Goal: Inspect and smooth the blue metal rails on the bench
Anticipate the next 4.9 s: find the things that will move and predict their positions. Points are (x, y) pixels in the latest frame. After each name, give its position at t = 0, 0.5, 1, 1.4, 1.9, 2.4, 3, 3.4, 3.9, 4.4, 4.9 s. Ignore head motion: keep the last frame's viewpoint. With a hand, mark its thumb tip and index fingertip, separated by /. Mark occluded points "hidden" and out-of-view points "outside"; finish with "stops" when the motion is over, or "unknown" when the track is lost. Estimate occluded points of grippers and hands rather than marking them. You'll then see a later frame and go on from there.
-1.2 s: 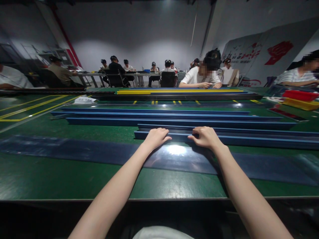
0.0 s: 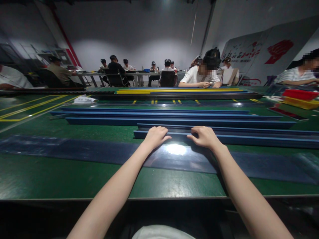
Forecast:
long blue metal channel rail: (237, 137) (236, 136) (236, 136) (235, 137) (235, 136) (235, 136) (231, 136) (228, 136) stops
left hand: (171, 138)/(166, 135) (171, 138)/(165, 135) (171, 138)/(165, 135) (171, 138)/(165, 135) (171, 138)/(165, 135) (169, 136)/(163, 134) (159, 126)/(155, 130) (158, 127)/(156, 131) (159, 128)/(157, 132) (157, 127)/(155, 131) (156, 125)/(153, 130)
right hand: (188, 136)/(192, 137) (188, 135)/(192, 137) (188, 135)/(192, 137) (188, 135)/(192, 136) (188, 135)/(192, 137) (188, 135)/(192, 137) (183, 135)/(188, 137) (180, 136)/(183, 136) stops

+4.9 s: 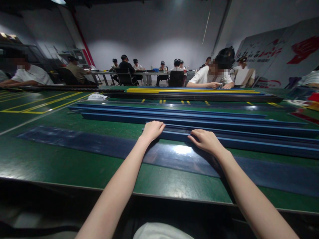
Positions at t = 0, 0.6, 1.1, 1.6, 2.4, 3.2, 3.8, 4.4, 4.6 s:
long blue metal channel rail: (240, 141) (237, 141) (236, 141) (229, 140) (224, 140) (226, 140) (232, 141) (251, 142) (254, 142)
left hand: (165, 125)/(162, 129) (160, 123)/(158, 127) (158, 123)/(156, 127) (153, 122)/(152, 125) (148, 126)/(148, 126) (158, 126)/(157, 131) (168, 129)/(166, 135) (189, 139)/(185, 136) (194, 139)/(191, 136)
right hand: (189, 137)/(192, 139) (189, 136)/(192, 139) (188, 136)/(191, 138) (178, 137)/(180, 136) (167, 134)/(169, 135) (169, 135)/(168, 132) (176, 135)/(180, 138) (202, 137)/(204, 138) (205, 137)/(207, 139)

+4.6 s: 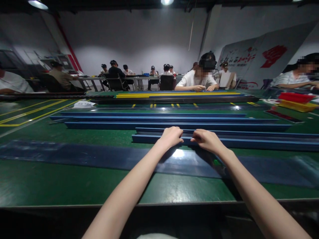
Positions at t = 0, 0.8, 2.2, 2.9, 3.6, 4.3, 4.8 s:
long blue metal channel rail: (234, 140) (231, 138) (208, 137) (199, 135) (185, 132) (185, 132) (179, 132)
left hand: (183, 141)/(180, 138) (164, 139)/(162, 136) (153, 135)/(153, 134) (166, 135)/(164, 134) (154, 133)/(152, 132) (152, 124)/(151, 123) (151, 123)/(150, 124)
right hand: (192, 139)/(195, 140) (186, 138)/(190, 139) (190, 136)/(194, 137) (178, 135)/(182, 135) (191, 132)/(193, 133) (182, 125)/(184, 125) (181, 123)/(185, 127)

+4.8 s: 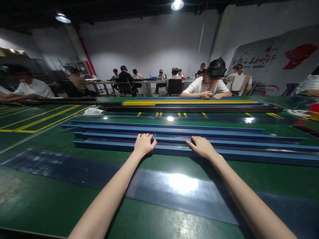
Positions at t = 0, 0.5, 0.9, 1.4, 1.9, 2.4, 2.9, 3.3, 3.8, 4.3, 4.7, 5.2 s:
long blue metal channel rail: (185, 149) (187, 142) (188, 138) (190, 140) stops
long blue metal channel rail: (158, 127) (158, 127) (158, 127) (158, 127) (158, 127) (165, 126) (166, 125) (168, 116) (166, 131) (169, 148) (167, 151) (163, 151)
left hand: (155, 139)/(153, 139) (158, 134)/(156, 134) (160, 131)/(158, 132) (161, 132)/(159, 132) (163, 126)/(161, 127) (167, 126)/(168, 119) (167, 126)/(168, 117) (165, 119)/(167, 108) (159, 138)/(162, 122) (161, 160)/(164, 142) (162, 164)/(165, 146) (182, 164)/(177, 146)
right hand: (187, 141)/(191, 144) (189, 137)/(192, 138) (190, 134)/(193, 135) (192, 135)/(193, 134) (194, 129)/(195, 132) (188, 127)/(188, 121) (186, 125)/(187, 118) (189, 116)/(190, 107) (189, 136)/(192, 124) (192, 159)/(196, 145) (193, 164)/(196, 150) (194, 164)/(195, 149)

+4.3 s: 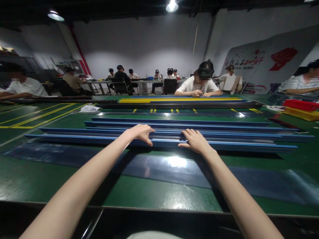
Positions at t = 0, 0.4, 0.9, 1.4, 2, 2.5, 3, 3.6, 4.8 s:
long blue metal channel rail: (160, 139) (159, 143) (155, 142) (153, 144) (152, 144) (151, 144) stops
left hand: (151, 146)/(155, 131) (153, 149)/(156, 135) (170, 148)/(166, 135) (178, 139)/(172, 139) (176, 139)/(172, 139) (176, 139)/(171, 139) stops
right hand: (178, 144)/(182, 133) (178, 148)/(182, 137) (179, 148)/(182, 136) (186, 143)/(186, 137) (185, 145)/(186, 138) (186, 149)/(188, 138) stops

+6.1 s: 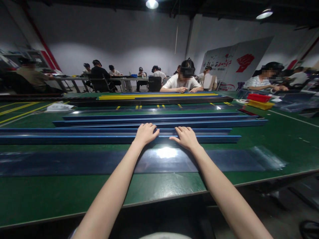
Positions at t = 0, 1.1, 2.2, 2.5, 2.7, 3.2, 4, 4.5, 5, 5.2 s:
long blue metal channel rail: (122, 136) (115, 136) (111, 136) (111, 136) (109, 137) (106, 137) (99, 136) (96, 136) stops
left hand: (158, 130)/(155, 129) (150, 127)/(149, 132) (145, 130)/(144, 131) (150, 129)/(147, 131) (158, 130)/(156, 129) (164, 131)/(162, 131) (149, 128)/(149, 131) (165, 130)/(162, 131) (162, 130)/(160, 131) (159, 130)/(157, 131)
right hand: (169, 138)/(175, 130) (175, 138)/(179, 128) (173, 139)/(177, 129) (176, 138)/(179, 130) (173, 138)/(176, 130) (166, 139)/(171, 130) (171, 138)/(176, 130) (166, 138)/(171, 131) (169, 138)/(171, 129) (171, 138)/(173, 128)

